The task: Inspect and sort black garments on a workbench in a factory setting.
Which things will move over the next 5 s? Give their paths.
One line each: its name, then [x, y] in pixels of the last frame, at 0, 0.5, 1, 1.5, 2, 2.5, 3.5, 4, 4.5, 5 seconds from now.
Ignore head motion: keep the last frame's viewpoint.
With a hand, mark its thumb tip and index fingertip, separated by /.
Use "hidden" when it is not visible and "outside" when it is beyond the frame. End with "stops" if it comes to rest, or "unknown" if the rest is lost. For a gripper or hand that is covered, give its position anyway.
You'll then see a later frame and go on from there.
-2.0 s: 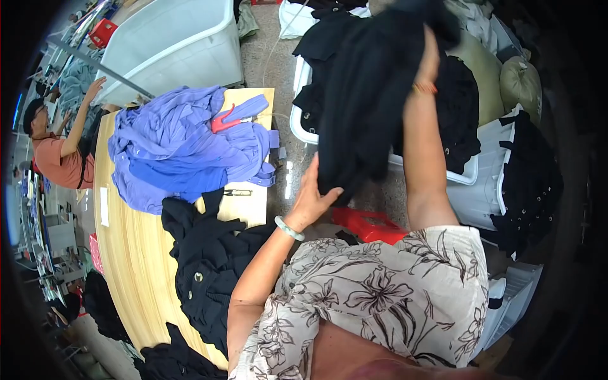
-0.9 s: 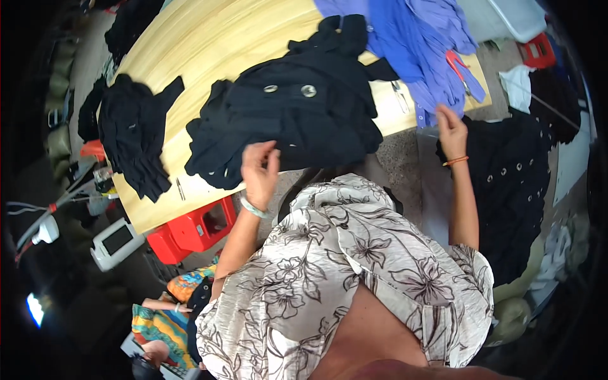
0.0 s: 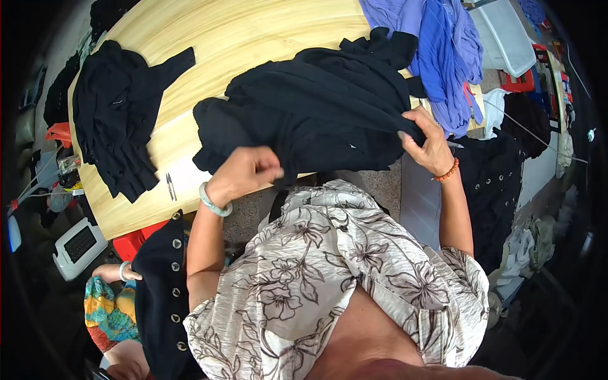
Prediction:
black buttoned garment: [313, 104] [325, 105] [299, 84] [302, 107] [319, 113] [306, 102] [307, 105] [313, 98] stops
left hand: [277, 175]/[273, 171] [264, 83]/[264, 64] [178, 82]/[173, 74] [215, 162]/[226, 140] [219, 152]/[217, 145] [252, 144]/[248, 134] [236, 69]/[231, 65] [264, 126]/[261, 121] [264, 132]/[266, 129] [258, 139]/[261, 132]
right hand: [404, 134]/[406, 117] [444, 123]/[430, 111] [413, 24]/[401, 12] [332, 134]/[318, 114] [440, 134]/[441, 140] [295, 132]/[288, 104] [268, 153]/[268, 143] [276, 160]/[272, 151] [278, 142]/[271, 123] [278, 141]/[271, 127]

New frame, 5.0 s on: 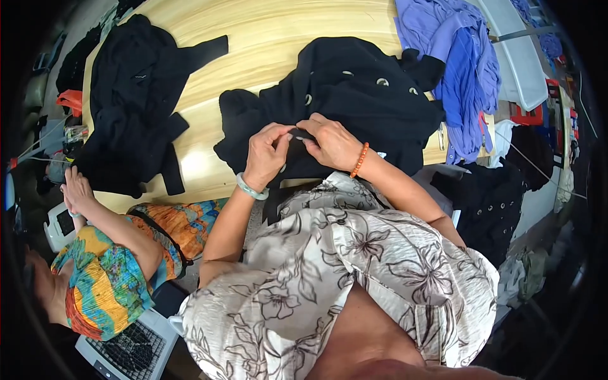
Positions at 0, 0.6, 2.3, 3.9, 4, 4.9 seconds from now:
black buttoned garment: [342, 103] [336, 115] [347, 120] [360, 117] [360, 117] [356, 122]
left hand: [288, 135]/[293, 129] [259, 159]/[260, 153] [298, 147]/[303, 141] [336, 152]/[338, 149] [338, 151]/[339, 148] [326, 148]/[335, 144]
right hand: [308, 141]/[303, 125] [319, 163]/[318, 158] [327, 151]/[316, 142] [343, 169]/[347, 153] [343, 168]/[347, 151] [352, 161]/[344, 150]

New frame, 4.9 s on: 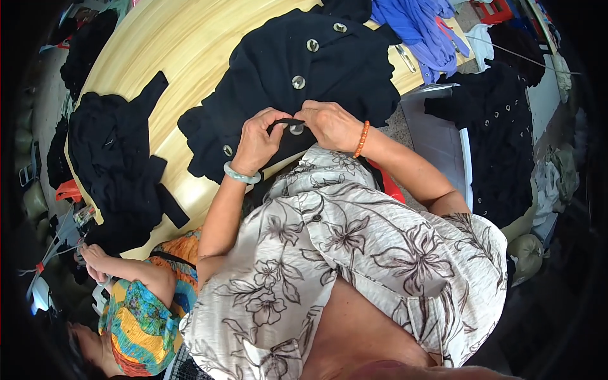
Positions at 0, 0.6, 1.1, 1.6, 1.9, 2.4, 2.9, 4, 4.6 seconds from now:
black buttoned garment: [296, 85] [302, 83] [317, 71] [323, 74] [317, 76] [304, 84] [305, 73] [280, 78] [300, 73]
left hand: [281, 125]/[287, 117] [281, 127]/[281, 114] [291, 112]/[289, 110] [294, 127]/[295, 111] [291, 118]/[298, 112] [279, 119]/[274, 115] [307, 88]/[306, 84] [309, 101]/[315, 95] [323, 65]/[324, 58]
right hand: [311, 125]/[299, 117] [320, 136]/[319, 131] [308, 130]/[302, 122] [303, 126]/[307, 114] [313, 125]/[306, 116] [324, 126]/[328, 120] [331, 108]/[334, 103] [334, 103]/[327, 98] [337, 98]/[334, 91]

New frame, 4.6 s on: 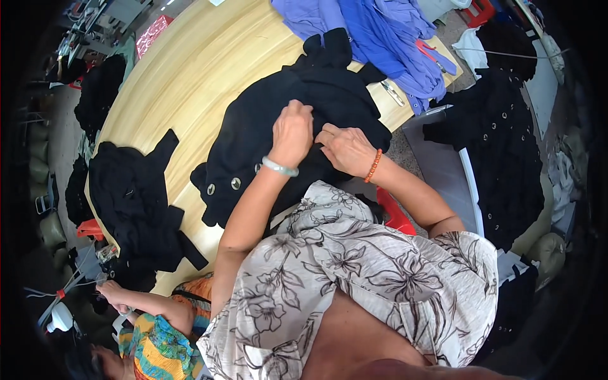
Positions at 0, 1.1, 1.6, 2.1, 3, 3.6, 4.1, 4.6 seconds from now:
black buttoned garment: [290, 128] [247, 153] [276, 140] [270, 153] [336, 164] [535, 190] [506, 133] [489, 113]
left hand: [310, 118]/[309, 111] [325, 132]/[324, 127] [317, 142]/[319, 136] [319, 148]/[317, 141] [263, 190]/[256, 175] [361, 144]/[367, 122] [374, 146]/[378, 131] [256, 188]/[239, 175]
right hand: [326, 147]/[323, 142] [335, 141]/[327, 125] [339, 143]/[329, 133] [336, 148]/[336, 150] [311, 164]/[305, 98] [557, 206]/[568, 191] [528, 111]/[535, 130] [391, 115]/[385, 99]

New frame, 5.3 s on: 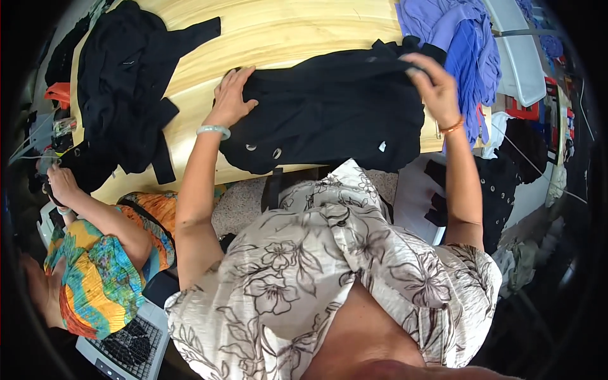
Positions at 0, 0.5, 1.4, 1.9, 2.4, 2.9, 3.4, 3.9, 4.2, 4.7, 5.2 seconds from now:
black buttoned garment: [323, 109] [329, 96] [323, 98] [326, 92] [348, 92] [338, 94] [325, 96] [349, 104] [338, 112] [333, 109] [333, 107]
left hand: [254, 101]/[251, 67] [283, 80]/[279, 52] [239, 102]/[236, 92] [249, 93]/[246, 88] [238, 140]/[242, 128] [236, 77]/[222, 77] [239, 76]/[233, 73] [244, 139]/[245, 137] [260, 171]/[255, 157] [252, 155]/[251, 148] [247, 147]/[248, 144]
right hand: [411, 70]/[407, 58] [491, 25]/[483, 8] [404, 66]/[404, 59] [372, 109]/[369, 93] [344, 151]/[349, 133] [423, 67]/[424, 62] [399, 64]/[396, 53] [453, 110]/[450, 98] [448, 115]/[451, 103] [355, 142]/[351, 135] [338, 162]/[332, 151]

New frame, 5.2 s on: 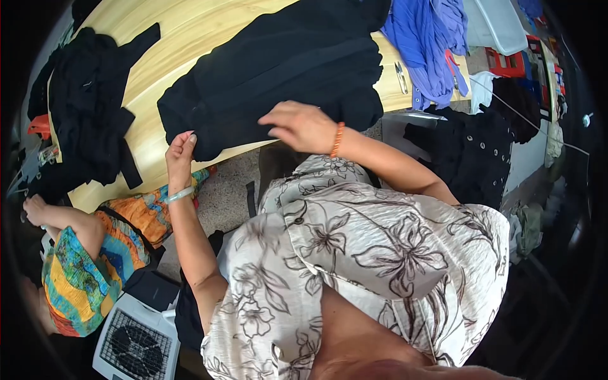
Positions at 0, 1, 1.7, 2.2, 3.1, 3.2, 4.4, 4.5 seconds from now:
black buttoned garment: [280, 81] [281, 84] [277, 85] [266, 87] [289, 74] [287, 67] [279, 79] [279, 78]
left hand: [192, 137]/[195, 133] [189, 133]/[192, 131] [207, 159]/[206, 152] [188, 110]/[187, 103] [208, 128]/[209, 127] [209, 130]/[210, 128] stops
right hand: [275, 131]/[266, 121] [341, 67]/[337, 62] [214, 164]/[206, 149] [230, 156]/[226, 148] [221, 143]/[218, 133] [222, 142]/[220, 130] [228, 145]/[225, 136] [233, 144]/[234, 135]

